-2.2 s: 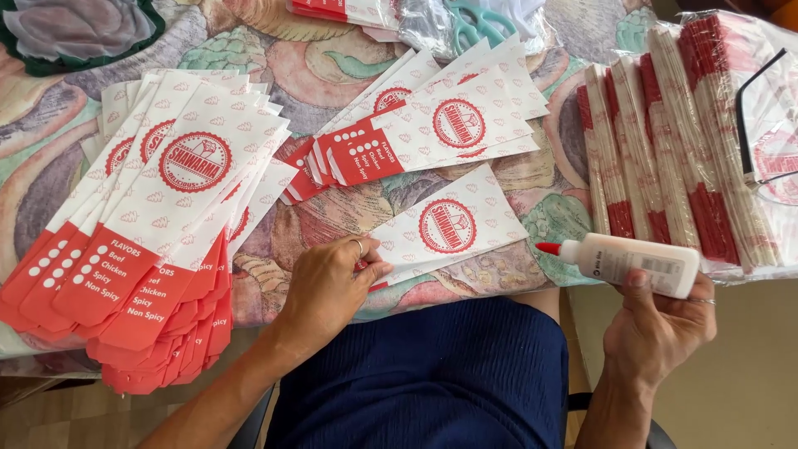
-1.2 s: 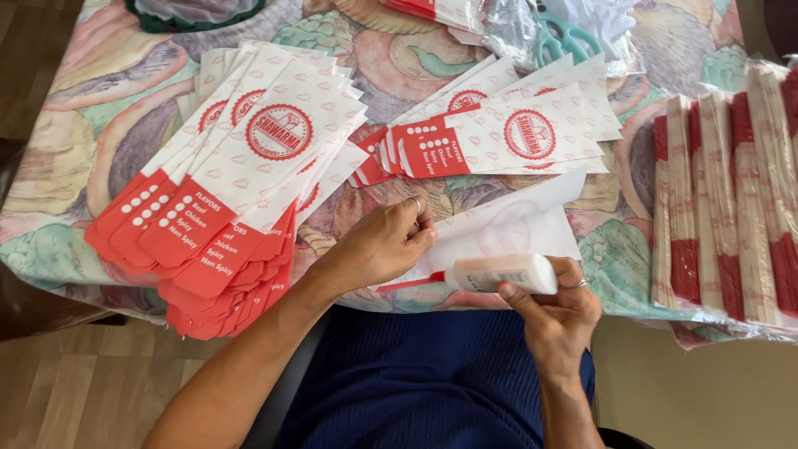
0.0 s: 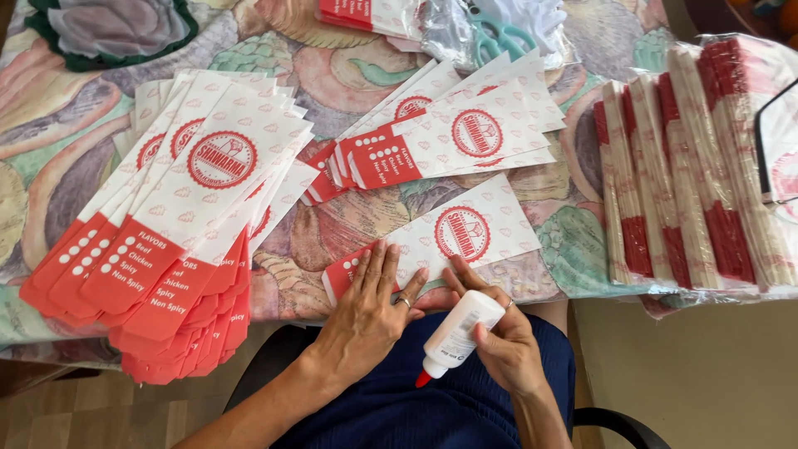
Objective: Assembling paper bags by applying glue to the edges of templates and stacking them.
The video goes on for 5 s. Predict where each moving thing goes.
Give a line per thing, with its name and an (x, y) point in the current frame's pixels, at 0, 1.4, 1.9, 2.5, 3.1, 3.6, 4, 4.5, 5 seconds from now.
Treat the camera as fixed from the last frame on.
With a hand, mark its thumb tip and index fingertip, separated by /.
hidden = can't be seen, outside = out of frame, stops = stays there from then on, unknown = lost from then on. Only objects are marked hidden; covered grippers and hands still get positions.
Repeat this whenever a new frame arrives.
white glue bottle with red tip: (458, 334) (579, 294) (574, 296) (633, 288) (605, 255) (502, 262) (400, 284) (513, 327) (517, 306)
red and white shawarma paper bag: (433, 244) (201, 193) (194, 200) stops
red and white shawarma paper bag: (448, 142) (448, 142) (444, 143) (431, 244) (435, 247) (430, 246) (426, 238) (428, 244) (432, 245)
left hand: (423, 311)/(427, 268) (154, 196)/(128, 165) (412, 195)/(425, 162) (395, 291)/(401, 269) (383, 268)/(381, 275) (380, 255)/(380, 260) (377, 247)/(375, 256) (403, 288)/(408, 262) (400, 328)/(402, 265)
right hand: (476, 328)/(463, 305) (606, 289)/(597, 255) (599, 290)/(595, 255) (657, 297)/(670, 295) (610, 255)/(622, 269) (510, 265)/(528, 262) (404, 297)/(423, 275) (536, 327)/(540, 288) (533, 298)/(532, 291)

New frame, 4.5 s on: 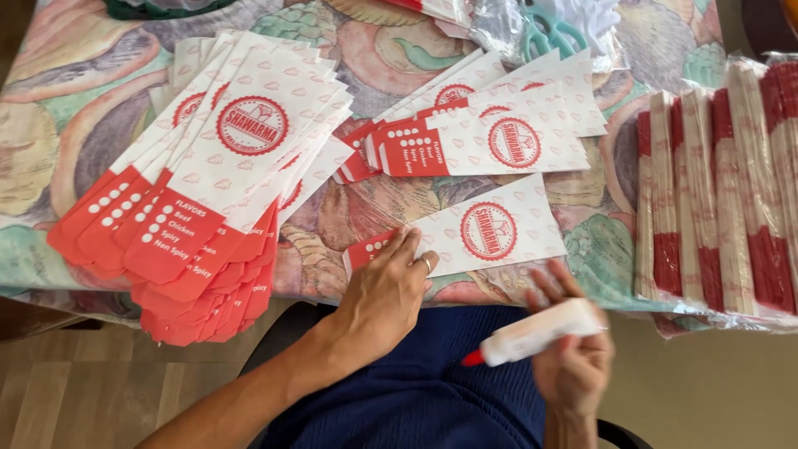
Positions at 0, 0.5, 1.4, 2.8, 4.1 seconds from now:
white glue bottle with red tip: (539, 332) (542, 311) (600, 311) (598, 311) (650, 303)
red and white shawarma paper bag: (458, 238) (459, 240) (428, 245) (261, 132) (154, 160)
red and white shawarma paper bag: (484, 146) (484, 146) (484, 146) (484, 146) (457, 239)
left hand: (426, 280)/(434, 255) (417, 319)/(429, 256) (361, 270)/(392, 219) (289, 245)/(330, 191) (410, 280)/(417, 254)
right hand: (563, 334)/(571, 296) (560, 305)/(560, 298) (629, 309)/(617, 278) (630, 308)/(618, 273) (674, 312)/(693, 305)

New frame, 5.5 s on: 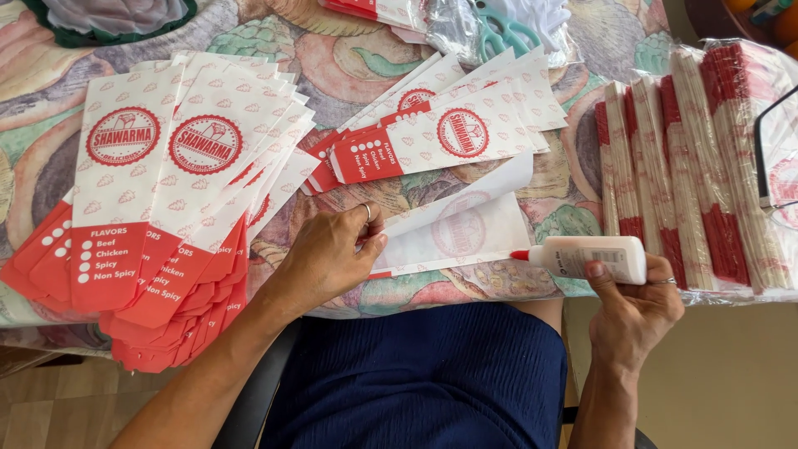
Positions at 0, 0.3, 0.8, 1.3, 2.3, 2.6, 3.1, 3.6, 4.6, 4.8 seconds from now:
white glue bottle with red tip: (586, 258) (506, 260) (393, 265) (453, 323) (524, 302) (572, 299) (567, 299) (566, 301) (631, 280) (606, 267)
red and white shawarma paper bag: (430, 234) (427, 233) (423, 224) (428, 239) (430, 237) (409, 269) (198, 184) (191, 186) stops
red and white shawarma paper bag: (435, 141) (435, 141) (435, 141) (435, 141) (435, 141) (435, 141) (435, 141) (432, 147) (435, 238) (439, 238)
left hand: (381, 239)/(374, 237) (376, 231)/(367, 237) (369, 220)/(372, 228) (405, 318)/(411, 264) (415, 315)/(440, 267) (391, 296)/(396, 258) (172, 195)/(177, 157) (409, 183)/(404, 177) (391, 258)/(388, 270) (398, 252)/(387, 253)
right hand: (592, 260)/(617, 265) (512, 267)/(538, 256) (396, 284)/(417, 261) (466, 324)/(460, 274) (545, 297)/(541, 266) (598, 297)/(588, 266) (591, 297)/(590, 262) (593, 298)/(585, 262) (641, 284)/(660, 301) (611, 268)/(637, 275)

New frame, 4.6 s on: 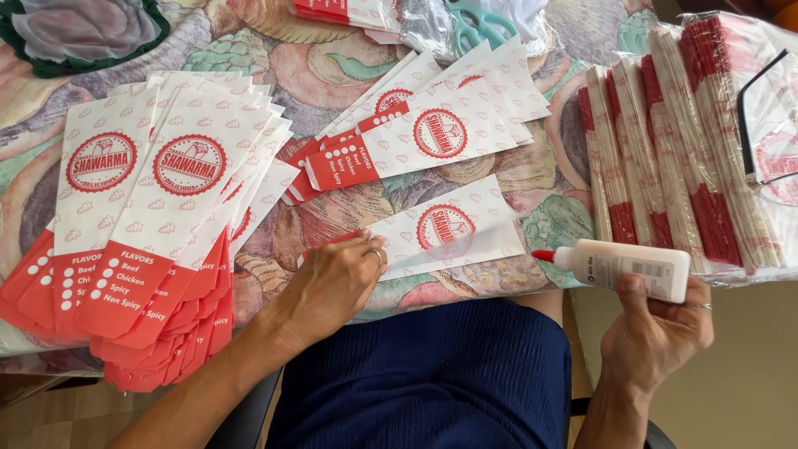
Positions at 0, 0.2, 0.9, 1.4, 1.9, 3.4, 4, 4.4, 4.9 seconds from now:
white glue bottle with red tip: (621, 268) (594, 256) (417, 267) (508, 265) (456, 319) (568, 296) (568, 297) (615, 283) (641, 266)
red and white shawarma paper bag: (418, 238) (422, 238) (414, 233) (416, 239) (418, 243) (171, 212) stops
red and white shawarma paper bag: (411, 142) (411, 142) (411, 142) (411, 142) (411, 142) (411, 142) (410, 154) (415, 242) (414, 236)
left hand: (374, 261)/(373, 274) (381, 255)/(371, 257) (373, 221)/(372, 226) (389, 245)/(384, 234) (404, 319)/(415, 258) (122, 219)/(137, 195) (390, 184)/(390, 178) (391, 280)/(396, 263) (387, 269)/(382, 268)
right hand: (630, 272)/(652, 288) (599, 257)/(627, 263) (420, 278)/(443, 262) (535, 267)/(546, 247) (464, 311)/(462, 259) (593, 292)/(586, 257) (594, 291)/(587, 255) (646, 288)/(655, 282) (654, 273)/(676, 282)

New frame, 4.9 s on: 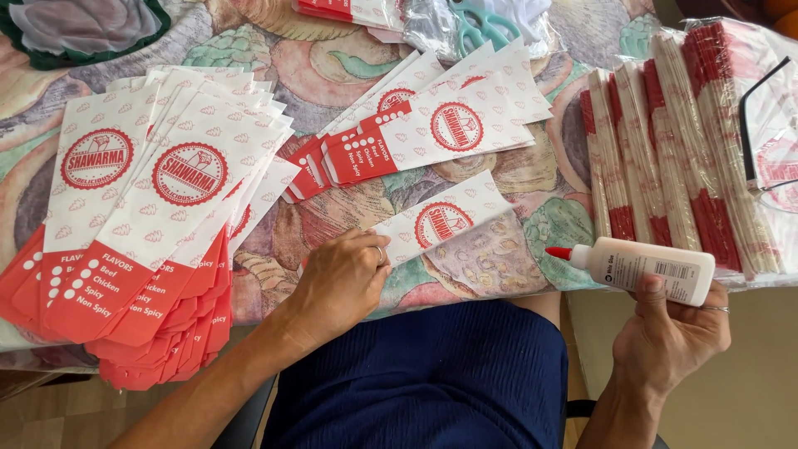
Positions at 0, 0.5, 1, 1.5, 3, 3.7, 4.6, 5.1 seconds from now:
white glue bottle with red tip: (640, 268) (621, 259) (552, 247) (394, 280) (503, 302) (566, 293) (564, 295) (652, 288)
red and white shawarma paper bag: (414, 236) (419, 239) (414, 236) (412, 234) (412, 245) (172, 196) (164, 203) (164, 203)
red and white shawarma paper bag: (429, 136) (429, 136) (429, 136) (429, 136) (429, 136) (429, 136) (428, 203) (426, 243)
left hand: (386, 268)/(381, 267) (393, 263)/(379, 261) (382, 242)/(374, 243) (373, 230)/(372, 237) (404, 316)/(404, 264) (155, 208)/(145, 190) (396, 229)/(391, 232) (387, 288)/(388, 262)
right hand: (652, 275)/(673, 284) (630, 263)/(654, 272) (555, 249)/(586, 248) (399, 292)/(424, 270) (522, 295)/(517, 256) (590, 289)/(588, 257) (588, 289)/(584, 253) (671, 300)/(694, 297)

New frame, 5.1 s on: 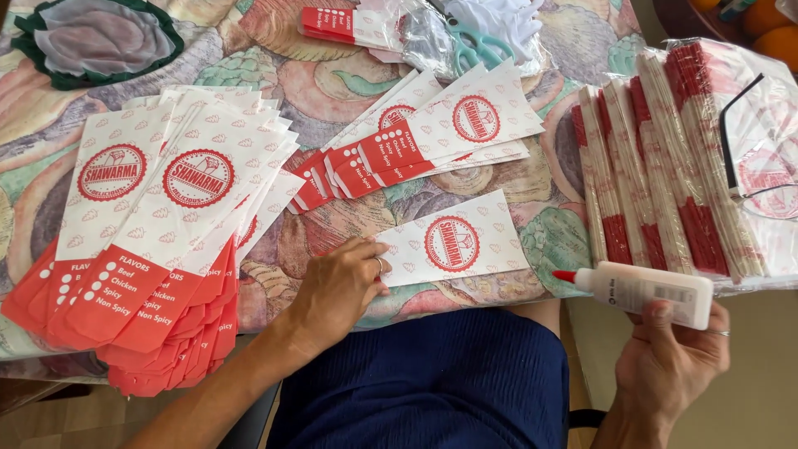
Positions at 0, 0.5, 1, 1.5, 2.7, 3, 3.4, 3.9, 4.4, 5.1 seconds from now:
white glue bottle with red tip: (642, 292) (648, 290) (590, 271) (449, 274) (512, 319) (509, 319) (535, 314) (514, 313) (461, 322) (523, 326)
left hand: (385, 295)/(387, 270) (388, 278)/(376, 271) (376, 243)/(369, 245) (362, 234)/(366, 240) (370, 317)/(390, 281) (352, 304)/(334, 283) (408, 309)/(408, 277) (411, 312)/(407, 277) (407, 309)/(428, 279) (398, 329)/(409, 273)
right hand: (660, 303)/(683, 300) (665, 300)/(687, 302) (591, 272)/(619, 274) (455, 283)/(477, 269) (533, 311)/(530, 297) (527, 311)/(534, 309) (556, 308)/(552, 287) (529, 302)/(530, 302) (472, 313)/(464, 265) (543, 316)/(534, 301)

